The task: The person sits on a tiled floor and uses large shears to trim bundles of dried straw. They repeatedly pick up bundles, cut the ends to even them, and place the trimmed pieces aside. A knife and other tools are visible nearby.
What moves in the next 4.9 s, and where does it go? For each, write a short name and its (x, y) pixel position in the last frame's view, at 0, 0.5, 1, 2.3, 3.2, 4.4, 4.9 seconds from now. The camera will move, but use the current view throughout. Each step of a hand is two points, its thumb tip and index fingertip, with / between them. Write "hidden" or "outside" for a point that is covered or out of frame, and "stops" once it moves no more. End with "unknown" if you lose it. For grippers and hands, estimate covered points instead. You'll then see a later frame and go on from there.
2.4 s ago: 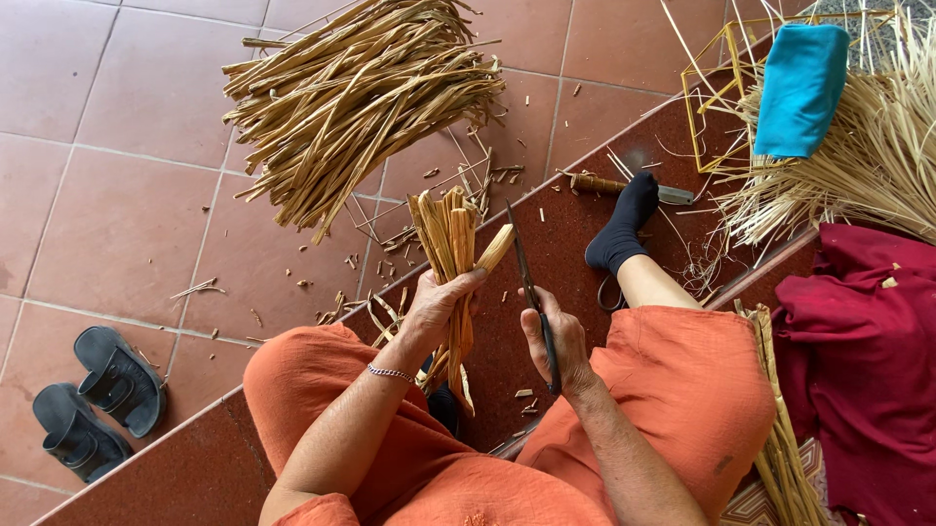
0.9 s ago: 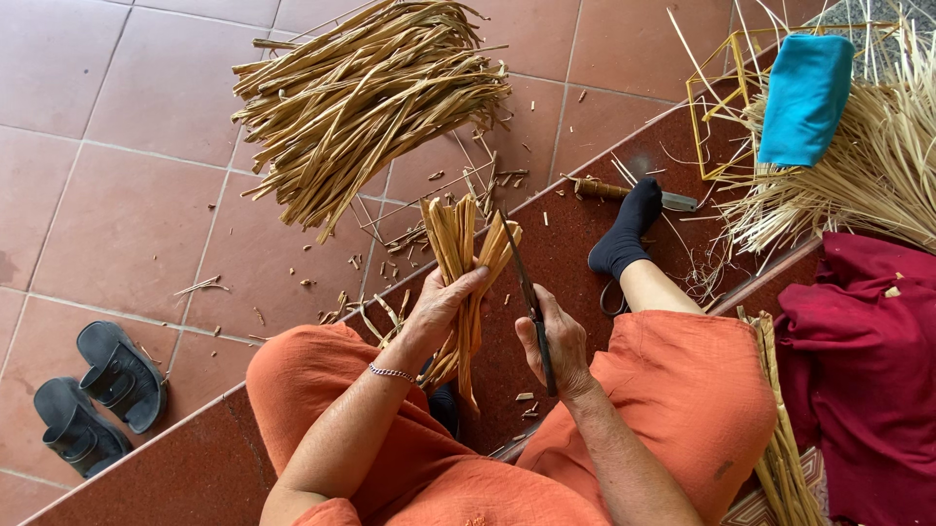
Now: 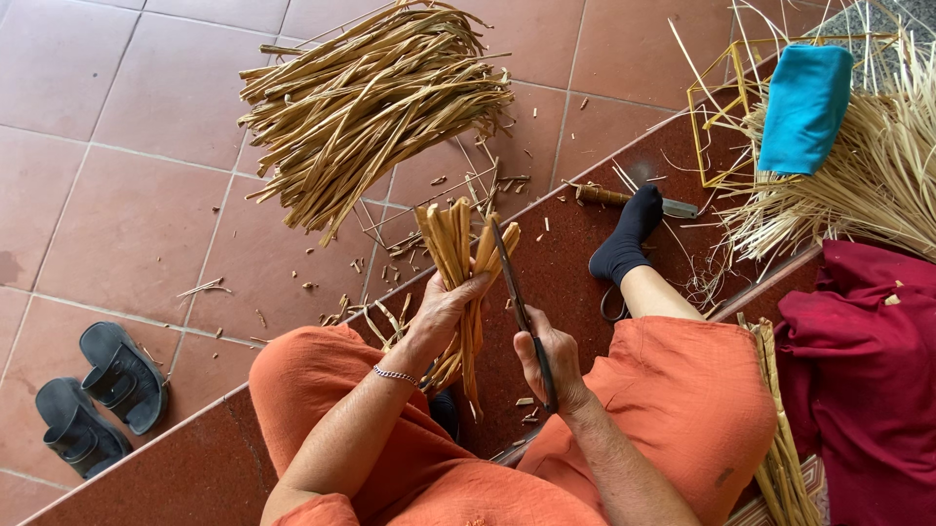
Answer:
large black-handled shears: (525, 321) (535, 312) (537, 309) (540, 311) (537, 305) (552, 302) (526, 316)
right hand: (523, 333)/(519, 308) (529, 323)/(530, 294) (531, 322)/(534, 295) (541, 327)/(527, 306) (534, 312)/(531, 291) (554, 319)/(531, 304) (520, 325)/(524, 301)

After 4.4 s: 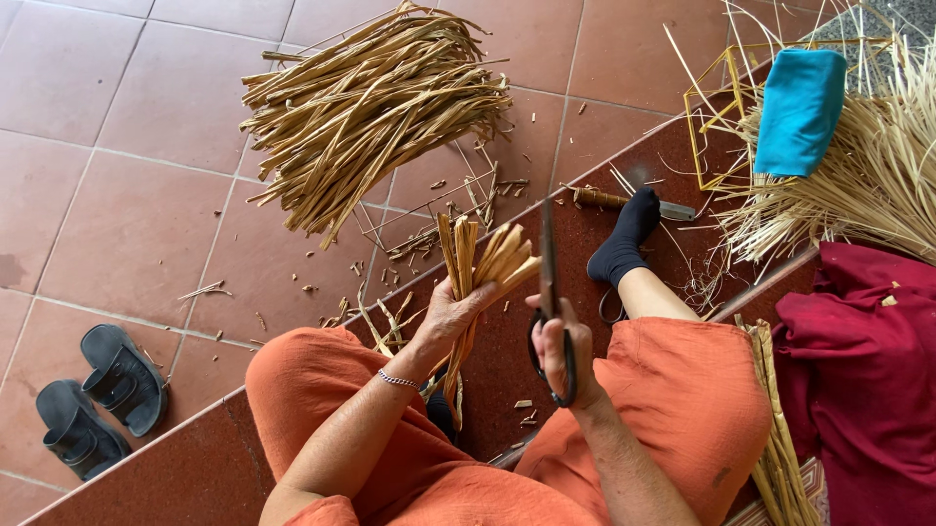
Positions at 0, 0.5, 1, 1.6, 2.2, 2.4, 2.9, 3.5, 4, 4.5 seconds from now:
large black-handled shears: (550, 304) (524, 318) (523, 314) (521, 318) (526, 318) (535, 308) (524, 317) (526, 316) (523, 309) (530, 302)
left hand: (490, 284)/(488, 278) (474, 272)/(488, 268) (484, 280)/(499, 275) (478, 277)/(496, 268) (489, 283)/(504, 281) (489, 278)/(501, 276) (495, 293)/(490, 261) (468, 290)/(474, 247) (471, 283)/(472, 243) (472, 286)/(480, 245)
right hand: (552, 321)/(530, 306) (518, 327)/(522, 304) (519, 316)/(519, 317) (518, 330)/(516, 309) (519, 321)/(519, 318) (532, 317)/(522, 310) (517, 333)/(521, 307) (514, 326)/(528, 303) (518, 326)/(522, 297) (545, 306)/(520, 310)

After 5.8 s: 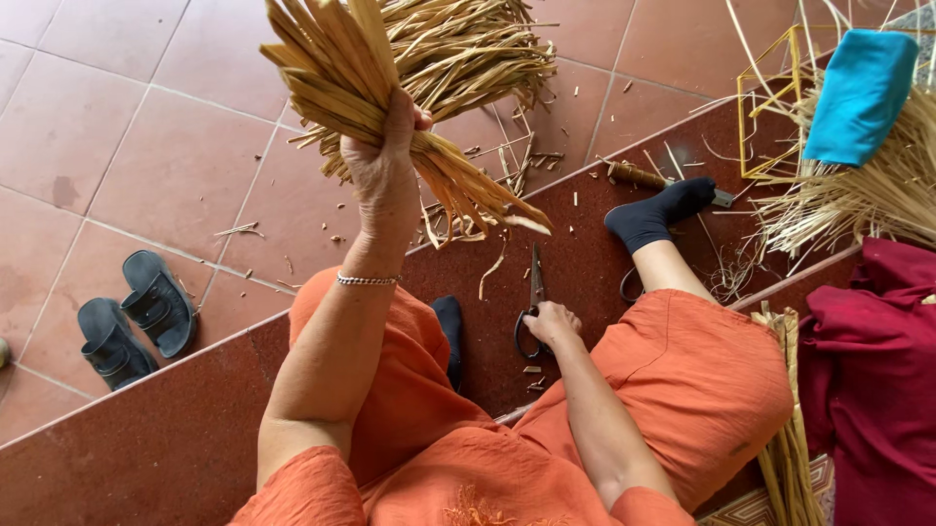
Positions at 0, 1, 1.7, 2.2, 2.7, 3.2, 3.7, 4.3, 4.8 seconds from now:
large black-handled shears: (535, 304) hidden hidden hidden hidden hidden hidden (573, 303) (586, 264)
small bundle of dried straw: (392, 129) (437, 220) (538, 278) (520, 270) (435, 258) (438, 258) (436, 264) (437, 270) (446, 268)
left hand: (400, 101)/(403, 101) (276, 223)/(291, 218) (450, 261)/(422, 207) (514, 285)/(521, 245) (444, 244)/(459, 246) (445, 252)/(454, 261) (447, 253)/(457, 261) (445, 261)/(457, 270) (456, 263)/(463, 271)
right hand: (518, 316)/(531, 306) (598, 166)/(585, 175) (554, 239)/(532, 243) (516, 263)/(522, 236) (542, 306)/(538, 306) (542, 309)/(543, 300) (559, 280)/(570, 287) (567, 286)/(560, 307) (580, 273)/(589, 273)

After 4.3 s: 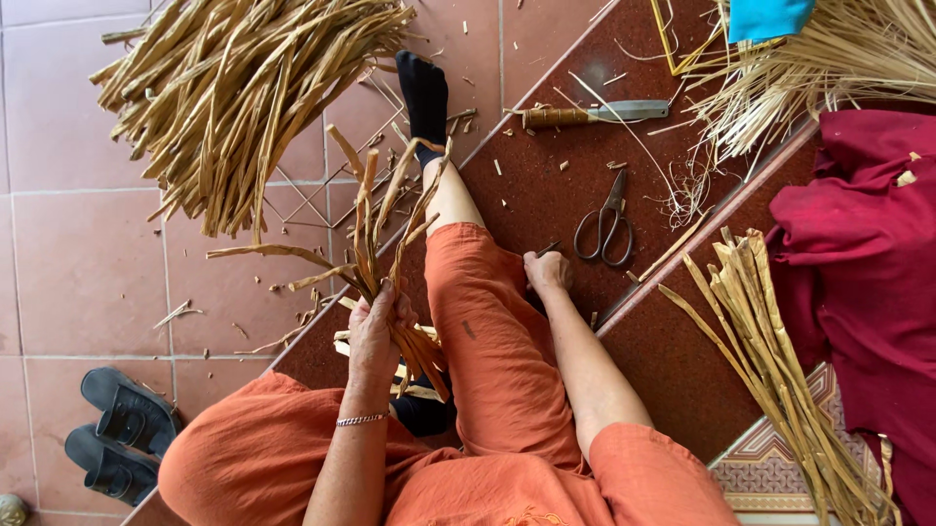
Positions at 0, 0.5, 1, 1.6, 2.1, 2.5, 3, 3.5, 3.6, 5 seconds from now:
large black-handled shears: (541, 260) (541, 216) (558, 213) (556, 289) (538, 293) (533, 299) (548, 284) (551, 273) (553, 266) (588, 277)
small bundle of dried straw: (380, 297) (388, 291) (385, 288) (395, 290) (404, 288) (404, 291) (400, 292) (410, 305) (410, 304) (426, 281)
left hand: (385, 284)/(402, 286) (396, 282)/(409, 286) (399, 280)/(405, 282) (406, 271)/(411, 283) (419, 283)/(425, 285) (419, 285)/(422, 286) (417, 289)/(422, 289) (435, 300)/(436, 303) (437, 301)/(439, 304) (443, 269)/(447, 265)
right hand: (529, 245)/(530, 267) (538, 228)/(547, 225) (543, 233)/(577, 203) (558, 301)/(538, 273) (534, 309)/(524, 289) (549, 324)/(513, 292) (574, 301)/(520, 290) (600, 270)/(515, 279) (600, 265)/(519, 271) (585, 314)/(559, 277)

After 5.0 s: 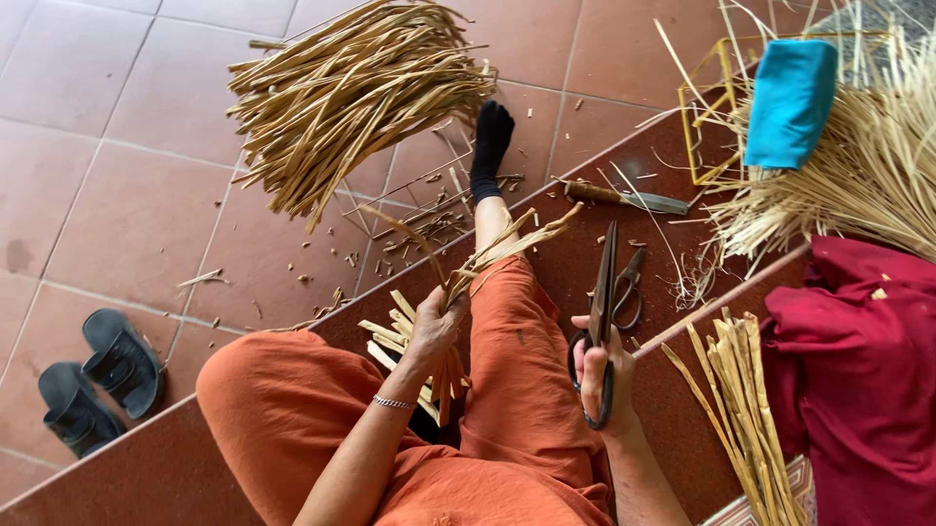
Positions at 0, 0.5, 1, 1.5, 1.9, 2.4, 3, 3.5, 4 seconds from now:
large black-handled shears: (600, 324) (551, 338) (597, 326) (609, 305) (617, 307) (593, 321) (626, 318) (618, 377) (626, 396)
small bundle of dried straw: (446, 304) (454, 304) (454, 301) (452, 304) (460, 307) (465, 312) (454, 302) (424, 263) (448, 263)
left hand: (465, 296)/(469, 295) (474, 295)/(470, 293) (468, 297)/(466, 292) (471, 302)/(469, 294) (474, 303)/(473, 292) (479, 307)/(475, 298) (468, 295)/(468, 296) (438, 252)/(439, 266) (461, 251)/(464, 267)
right hand: (593, 352)/(572, 323) (533, 363)/(554, 314) (585, 342)/(586, 318) (598, 319)/(612, 296) (607, 327)/(603, 299) (574, 356)/(597, 288) (617, 339)/(622, 316) (602, 391)/(625, 383) (606, 411)/(634, 395)

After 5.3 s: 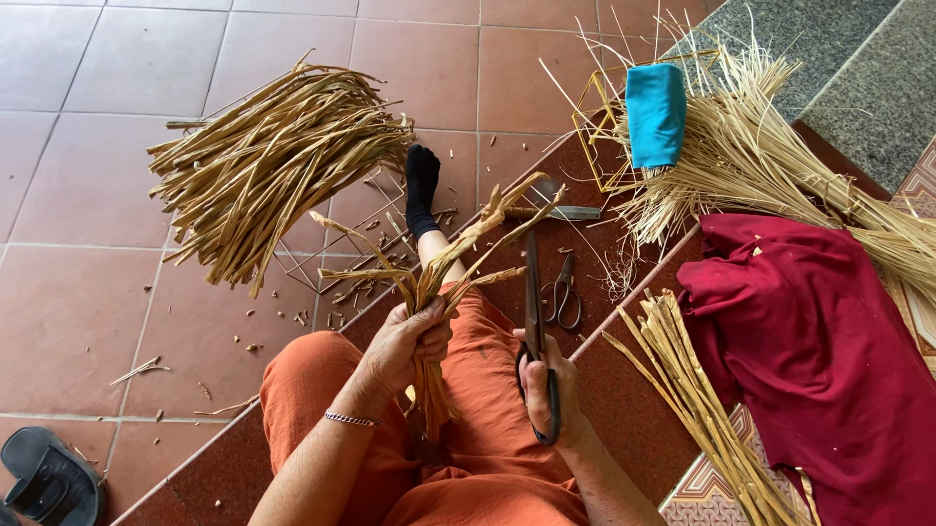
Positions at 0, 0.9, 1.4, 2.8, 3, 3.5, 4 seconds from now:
large black-handled shears: (535, 336) (576, 306) (590, 327) (591, 423) stops
small bundle of dried straw: (426, 304) (419, 316) (406, 307) (540, 402) (557, 401) (698, 482) (698, 482)
left hand: (436, 300)/(445, 315) (433, 315)/(438, 331) (418, 308)/(424, 316) (590, 438)/(616, 396) (593, 458)/(635, 405) (507, 381)/(518, 353) (493, 369)/(505, 346)
right hand: (538, 364)/(518, 334) (614, 342)/(546, 297) (586, 347)/(566, 324) (507, 404)/(515, 374) (575, 413)/(571, 400) (725, 500)/(722, 496) (727, 523)/(702, 525)

